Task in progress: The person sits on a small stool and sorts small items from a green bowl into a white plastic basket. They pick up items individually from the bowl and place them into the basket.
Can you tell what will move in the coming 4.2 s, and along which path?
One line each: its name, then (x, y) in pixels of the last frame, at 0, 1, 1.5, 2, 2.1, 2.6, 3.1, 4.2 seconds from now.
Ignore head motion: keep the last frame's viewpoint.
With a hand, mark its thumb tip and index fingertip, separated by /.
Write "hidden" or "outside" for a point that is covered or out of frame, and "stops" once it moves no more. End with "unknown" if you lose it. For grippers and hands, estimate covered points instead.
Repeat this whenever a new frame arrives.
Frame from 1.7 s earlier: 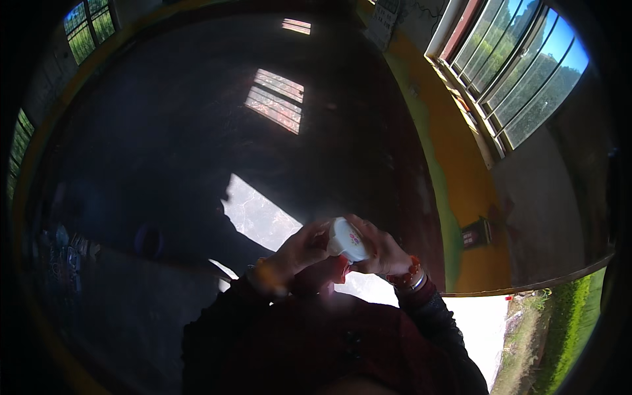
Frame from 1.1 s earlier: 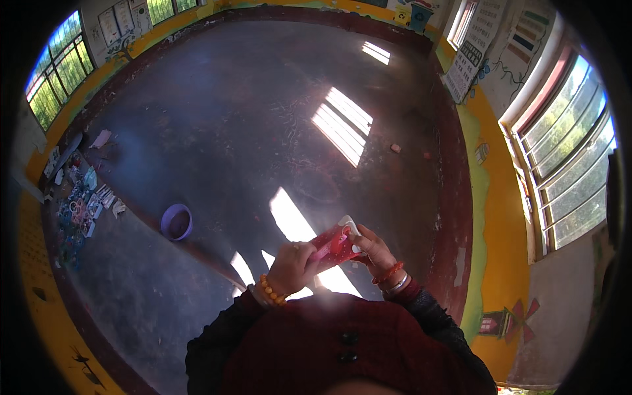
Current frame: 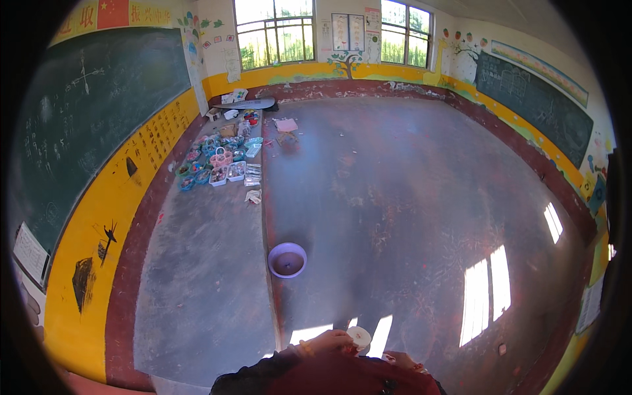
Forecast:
red bottle with white lid: (357, 342) (264, 281) (267, 261) (301, 173) (304, 172) hidden hidden (274, 104)
left hand: (349, 344)/(350, 345) (266, 281)/(265, 286) (266, 255)/(265, 259) (296, 180)/(295, 185) (296, 177)/(295, 182) (292, 171)/(292, 176) (287, 169)/(287, 173) (275, 103)/(273, 106)
right hand: (381, 363)/(383, 351) (390, 260)/(390, 260) (335, 194)/(335, 198) (377, 188)/(379, 193) (374, 184)/(376, 188) (368, 159)/(369, 161) (330, 145)/(331, 148) (290, 116)/(289, 119)

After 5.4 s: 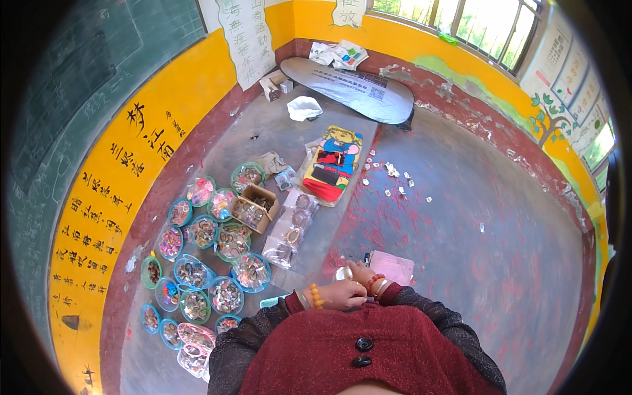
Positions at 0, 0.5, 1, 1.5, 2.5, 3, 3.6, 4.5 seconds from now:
red bottle with white lid: (344, 276) (346, 212) (386, 178) (442, 204) (401, 122) (374, 114) (351, 107) (337, 104)
left hand: (363, 301)/(361, 301) (357, 215)/(354, 219) (352, 172)/(350, 174) (359, 176)/(355, 181) (352, 190)/(350, 196) (391, 192)/(388, 196) (402, 163)/(396, 168) (398, 163)/(392, 168)
right hand: (344, 279)/(347, 261) (346, 228)/(346, 215) (390, 169)/(398, 169) (438, 198)/(447, 199) (401, 119)/(402, 114) (372, 113)/(369, 108) (351, 106)/(349, 100) (340, 107)/(335, 96)

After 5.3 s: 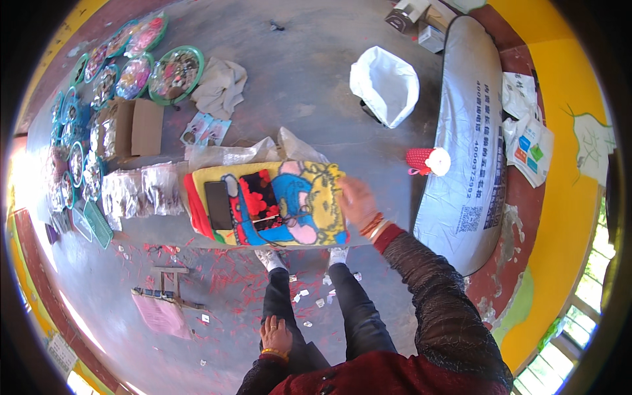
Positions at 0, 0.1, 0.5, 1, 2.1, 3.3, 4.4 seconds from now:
red and black wallet: (260, 197) (260, 197) (260, 198) (221, 206) (272, 223) (447, 190) (450, 206)
black phone: (218, 205) (218, 205) (218, 205) (213, 216) hidden (435, 186) (435, 192)
left hand: (287, 331)/(281, 320) (287, 330)/(281, 320) (288, 331)/(282, 322) (286, 331)/(282, 323) (284, 330)/(280, 322) (271, 308)/(264, 301) (283, 325)/(279, 317)
right hand: (340, 194)/(342, 181) (303, 211)/(304, 195) (265, 202)/(276, 195) (227, 210)/(235, 207) (279, 229)/(279, 219) (439, 192)/(439, 192) (339, 310)/(343, 302)

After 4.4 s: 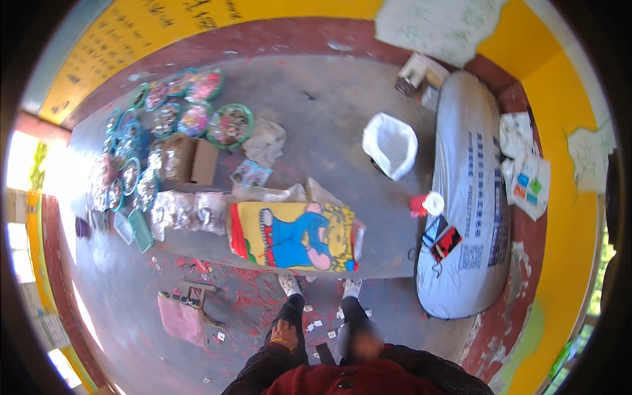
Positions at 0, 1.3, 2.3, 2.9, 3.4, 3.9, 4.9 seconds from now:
green rectangular plastic basket: (140, 230) (140, 230) (140, 230) (140, 230) (140, 230) (140, 230) (153, 237)
left hand: (295, 336)/(292, 330) (294, 373)/(295, 370) (299, 376)/(303, 373) (229, 356)/(234, 353) (233, 367)/(239, 365) (211, 339)/(212, 339) (196, 327)/(196, 326)
right hand: (346, 332)/(351, 326) (342, 267)/(344, 260) (223, 291)/(226, 286) (163, 246)/(166, 240) (166, 264)/(169, 258) (147, 248)/(145, 239) (144, 235)/(145, 234)

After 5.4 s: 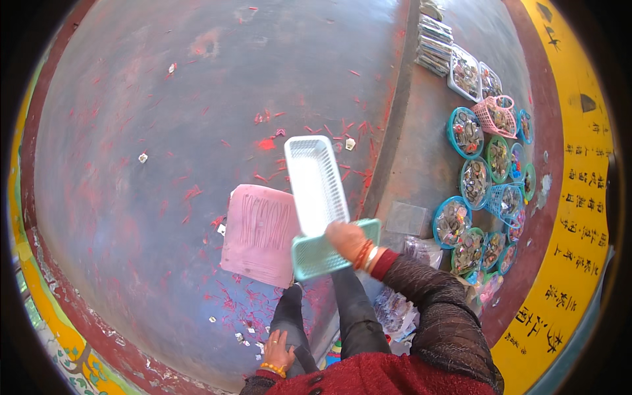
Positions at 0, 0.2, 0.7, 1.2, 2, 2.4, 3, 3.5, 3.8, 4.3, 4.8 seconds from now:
green rectangular plastic basket: (334, 251) (292, 279) (260, 309) (260, 246) stops
white rectangular plastic basket: (316, 186) (277, 219) (281, 234) stops
left hand: (294, 349)/(284, 333) (295, 350)/(286, 336) (297, 354)/(288, 341) (294, 353)/(284, 339) (259, 349)/(254, 340) (254, 368)/(250, 361) (255, 363)/(250, 357) (249, 351)/(247, 345) (232, 370)/(227, 366) outside outside
right hand: (334, 233)/(335, 232) (287, 268)/(288, 265) (262, 298)/(261, 292) (280, 249)/(282, 254) (334, 349)/(339, 337) (331, 357)/(331, 344) (331, 320)/(334, 315) (259, 306)/(270, 306) (206, 323)/(213, 315) (307, 379)/(310, 373) (328, 359)/(327, 351)

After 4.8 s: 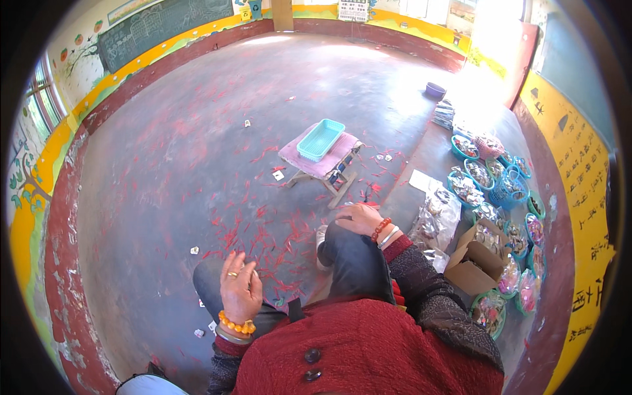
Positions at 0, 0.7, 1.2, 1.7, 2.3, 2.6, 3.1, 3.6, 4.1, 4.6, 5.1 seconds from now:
green rectangular plastic basket: (321, 139) (321, 139) (321, 139) (321, 139) (321, 139) (321, 139) (321, 139) (336, 174) (394, 211) (391, 218) (391, 218)
small folding stool with pink cushion: (320, 153) (320, 153) (326, 152) (324, 155) (331, 196) stops
left hand: (253, 274)/(251, 264) (272, 253)/(273, 245) (259, 262)/(258, 256) (265, 261)/(264, 254) (277, 264)/(276, 259) (284, 262)/(283, 256) (305, 245)/(304, 243) (313, 244)/(311, 245) (317, 246)/(316, 247) (310, 244)/(314, 237) (283, 210)/(284, 196)
right hand: (341, 221)/(341, 219) (319, 231)/(316, 226) (336, 182)/(336, 191) (336, 182)/(335, 184) (359, 231)/(358, 233) (349, 207)/(355, 211) (345, 194)/(353, 197) (348, 186)/(349, 192) (395, 230)/(393, 236) (369, 270)/(369, 264) (379, 291)/(372, 286)

